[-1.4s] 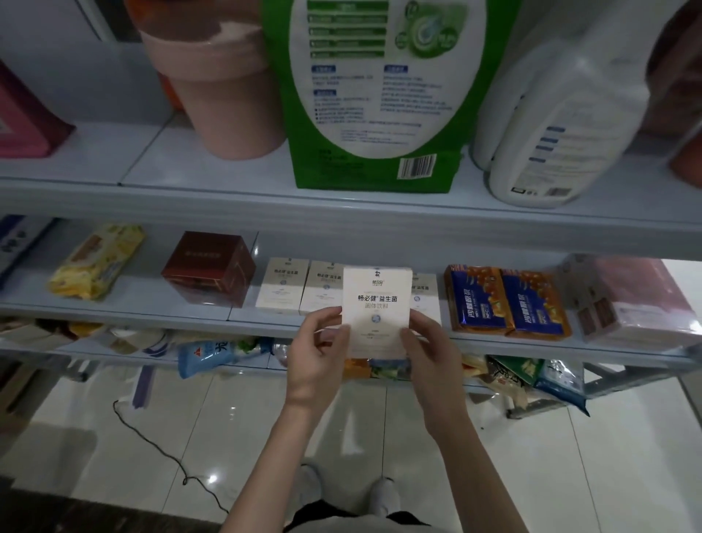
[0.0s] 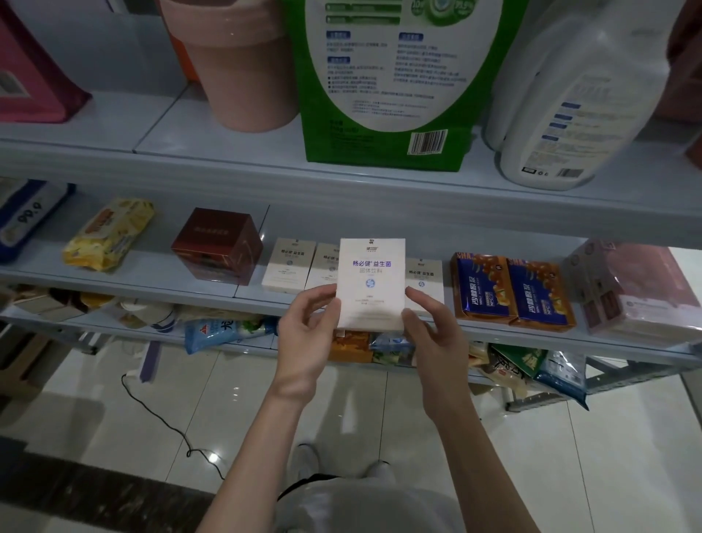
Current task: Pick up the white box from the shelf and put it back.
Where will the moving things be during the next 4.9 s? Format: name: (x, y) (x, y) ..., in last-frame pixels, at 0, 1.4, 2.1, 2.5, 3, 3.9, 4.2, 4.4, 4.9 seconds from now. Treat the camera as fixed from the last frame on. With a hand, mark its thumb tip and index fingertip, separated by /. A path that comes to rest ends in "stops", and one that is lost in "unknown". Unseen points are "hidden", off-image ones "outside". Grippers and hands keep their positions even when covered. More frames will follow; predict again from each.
left hand: (335, 302)/(336, 288) (346, 292)/(345, 276) (361, 307)/(356, 280) (359, 316)/(355, 285) (343, 292)/(353, 282) (347, 295)/(355, 279) (357, 304)/(360, 285) (355, 306)/(330, 279) (342, 302)/(332, 276)
right hand: (407, 313)/(409, 294) (401, 313)/(402, 291) (386, 311)/(381, 288) (382, 318)/(376, 293) (376, 313)/(372, 291) (381, 304)/(379, 277) (385, 304)/(379, 296) (387, 306)/(400, 285) (397, 311)/(404, 288)

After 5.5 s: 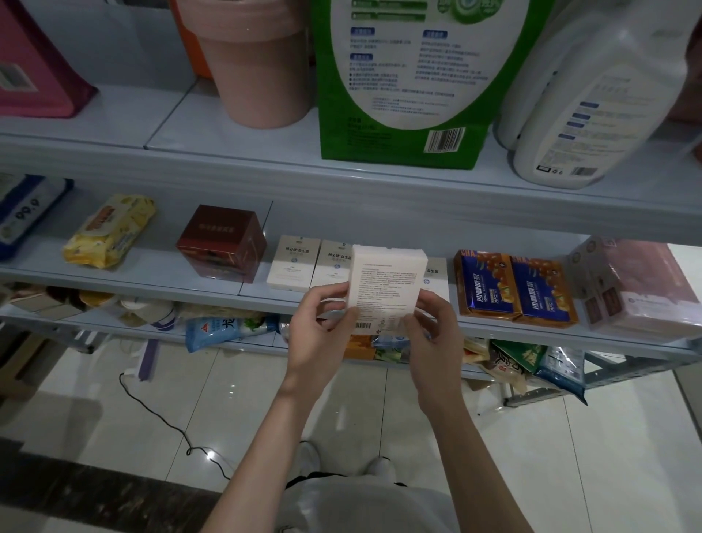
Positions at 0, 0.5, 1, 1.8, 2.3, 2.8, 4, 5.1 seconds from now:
white probiotic box: (386, 290) (373, 283) (379, 281) (380, 281) (378, 289) (379, 287) (383, 289) (377, 293)
left hand: (355, 310)/(348, 285) (348, 303)/(335, 284) (339, 296)/(344, 281) (350, 301)/(345, 277) (366, 305)/(365, 277) (370, 322)/(364, 286) (367, 301)/(372, 280) (355, 301)/(366, 285)
right hand: (406, 317)/(414, 294) (404, 313)/(409, 287) (420, 307)/(415, 287) (414, 303)/(417, 295) (409, 295)/(391, 290) (398, 309)/(390, 291) (402, 307)/(396, 282) (398, 307)/(388, 287)

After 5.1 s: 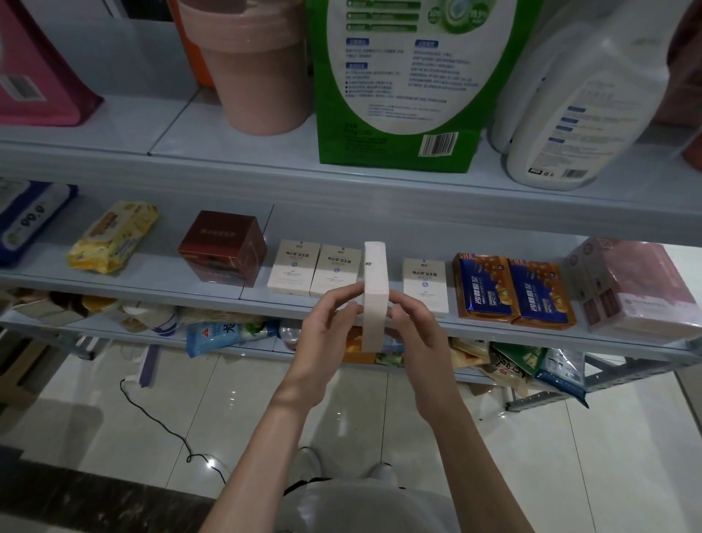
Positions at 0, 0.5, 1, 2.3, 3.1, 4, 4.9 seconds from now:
white probiotic box: (375, 295) (378, 298) (367, 294) (375, 278) (372, 293) (386, 301) (373, 306)
left hand: (354, 302)/(364, 286) (364, 302)/(364, 282) (350, 298)/(359, 282) (357, 293)/(365, 274) (354, 294)/(362, 279) (366, 305)/(378, 290) (351, 329)/(356, 308)
right hand: (395, 308)/(386, 288) (398, 310)/(391, 289) (384, 314)/(384, 285) (385, 309)/(386, 279) (389, 308)/(384, 285) (410, 297)/(421, 270) (393, 332)/(401, 310)

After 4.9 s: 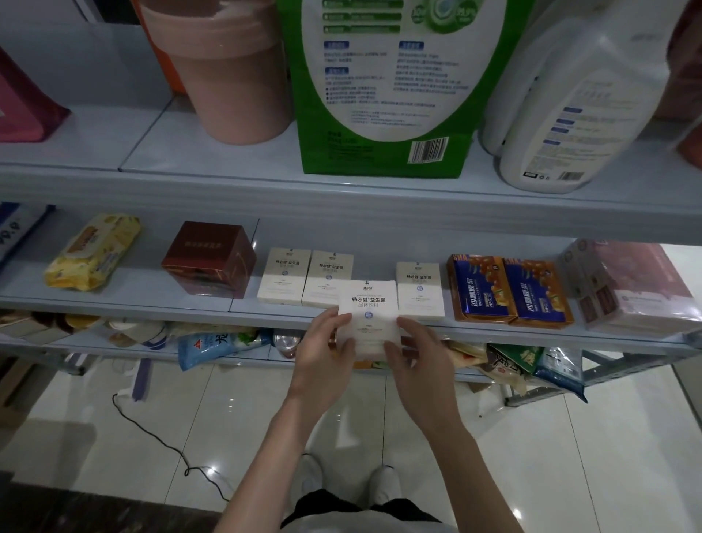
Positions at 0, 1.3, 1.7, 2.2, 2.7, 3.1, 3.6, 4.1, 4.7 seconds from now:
white probiotic box: (367, 316) (371, 302) (371, 290) (369, 282) stops
left hand: (346, 341)/(350, 319) (355, 339)/(357, 316) (355, 326)/(356, 303) (354, 318)/(355, 293) (337, 316)/(336, 299) (298, 336)/(304, 321) (355, 349)/(365, 342) (423, 347)/(423, 337) (415, 325)/(407, 312)
right hand: (388, 342)/(396, 319) (383, 339)/(386, 317) (383, 325)/(386, 304) (379, 310)/(385, 290) (375, 318)/(375, 302) (375, 348)/(371, 332) (424, 352)/(419, 339) (475, 362)/(468, 349) (430, 326)/(435, 306)

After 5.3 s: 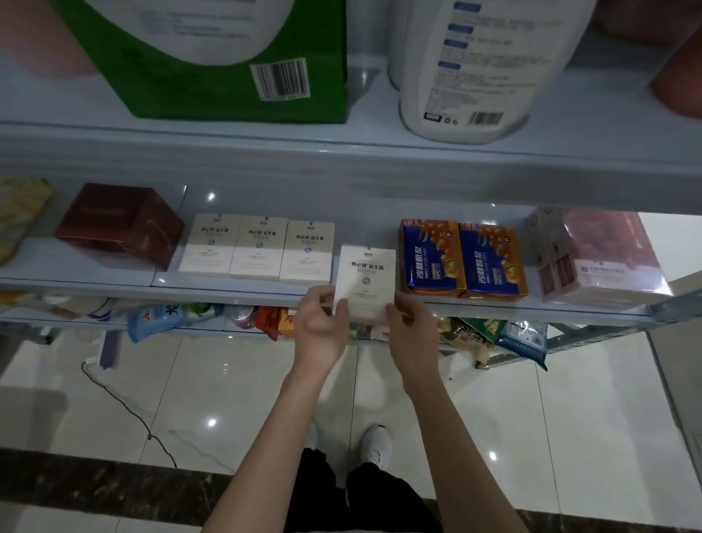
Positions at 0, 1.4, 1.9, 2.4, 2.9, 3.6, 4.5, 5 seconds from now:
white probiotic box: (365, 284) (329, 287) (308, 282) (325, 270) (335, 267) (326, 267) (320, 278) (320, 272)
left hand: (338, 298)/(334, 290) (283, 313)/(277, 292) (272, 306)/(268, 284) (276, 297)/(274, 280) (277, 277)/(286, 261) (282, 282)/(290, 256) (302, 313)/(298, 274) (290, 292)/(306, 271)
right hand: (392, 308)/(392, 293) (361, 320)/(362, 299) (334, 327)/(340, 296) (363, 302)/(365, 283) (376, 287)/(371, 271) (353, 302)/(348, 274) (327, 309)/(322, 277) (330, 312)/(323, 279)

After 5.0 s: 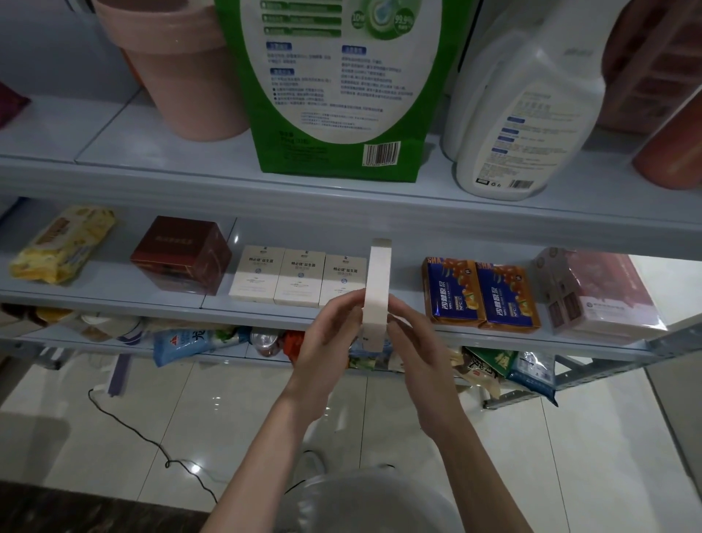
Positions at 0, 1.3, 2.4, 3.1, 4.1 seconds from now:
left hand: (357, 309)/(369, 293) (367, 312)/(355, 290) (356, 315)/(344, 300) (350, 314)/(339, 292) (342, 310)/(335, 302)
right hand: (392, 326)/(383, 300) (401, 317)/(409, 291) (406, 324)/(408, 302) (405, 315)/(408, 300) (408, 314)/(407, 297)

